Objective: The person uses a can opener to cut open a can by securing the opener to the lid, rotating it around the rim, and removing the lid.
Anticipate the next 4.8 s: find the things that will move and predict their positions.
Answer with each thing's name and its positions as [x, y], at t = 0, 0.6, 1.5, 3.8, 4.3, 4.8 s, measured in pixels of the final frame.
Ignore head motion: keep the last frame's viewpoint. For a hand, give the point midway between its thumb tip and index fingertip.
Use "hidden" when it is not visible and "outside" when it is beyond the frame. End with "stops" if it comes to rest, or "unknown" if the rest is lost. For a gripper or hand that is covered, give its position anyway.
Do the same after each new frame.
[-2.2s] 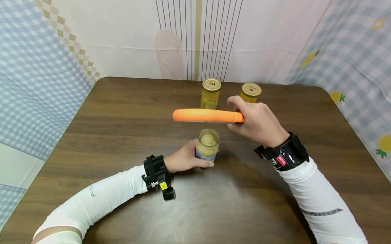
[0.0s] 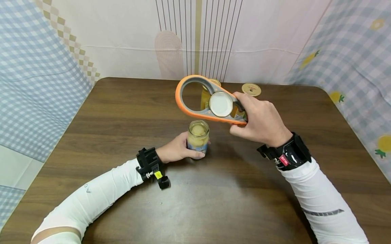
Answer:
orange and gray jar opener: [211, 102] [213, 105] [209, 115] [201, 127] [200, 130] [199, 133]
glass fruit jar with blue label: [198, 138] [197, 138] [196, 137] [185, 122] [184, 119] [181, 114]
gold jar lid with white underside: [221, 104] [225, 106] [221, 115] [211, 126] [209, 128] [208, 130]
left hand: [208, 148] [208, 148] [206, 145] [198, 126] [197, 127] [192, 123]
right hand: [235, 110] [234, 113] [230, 116] [223, 122] [220, 125] [219, 127]

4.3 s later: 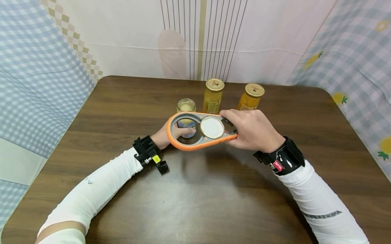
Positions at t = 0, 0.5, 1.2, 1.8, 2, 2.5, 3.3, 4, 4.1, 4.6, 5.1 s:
orange and gray jar opener: [203, 129] [202, 132] [201, 134] [200, 135] [200, 135] [200, 136] [201, 134] [200, 136] [200, 137] [199, 138] [197, 139]
glass fruit jar with blue label: [186, 118] [184, 113] [180, 108] [179, 104] [179, 103] [179, 103] stops
gold jar lid with white underside: [212, 127] [211, 129] [210, 131] [209, 132] [208, 132] [208, 133] [210, 131] [208, 133] [208, 134] [207, 135] [205, 136]
left hand: [199, 126] [195, 122] [188, 112] [185, 109] [185, 108] [183, 107] [185, 108] [185, 108] [185, 108] [183, 107] [177, 109]
right hand: [223, 125] [222, 127] [220, 129] [220, 130] [220, 130] [219, 132] [222, 129] [220, 132] stops

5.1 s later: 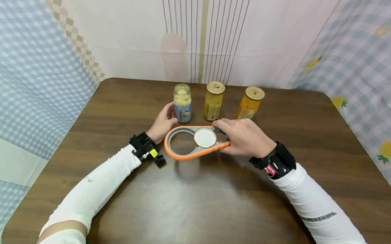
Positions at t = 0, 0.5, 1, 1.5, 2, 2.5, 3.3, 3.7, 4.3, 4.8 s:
orange and gray jar opener: [197, 141] [197, 142] [196, 142] [195, 138] [193, 141] [187, 138] [185, 140] [184, 140] [182, 139] [180, 138]
gold jar lid with white underside: [205, 138] [204, 138] [203, 139] [202, 136] [198, 139] [192, 137] [189, 139] [188, 138] [187, 137] [185, 136]
left hand: [178, 111] [174, 109] [175, 109] [172, 110] [166, 109] [164, 107] [165, 108] stops
right hand: [218, 135] [218, 136] [217, 136] [216, 133] [214, 147] [208, 149] [203, 151] [202, 150] [201, 149] [199, 148]

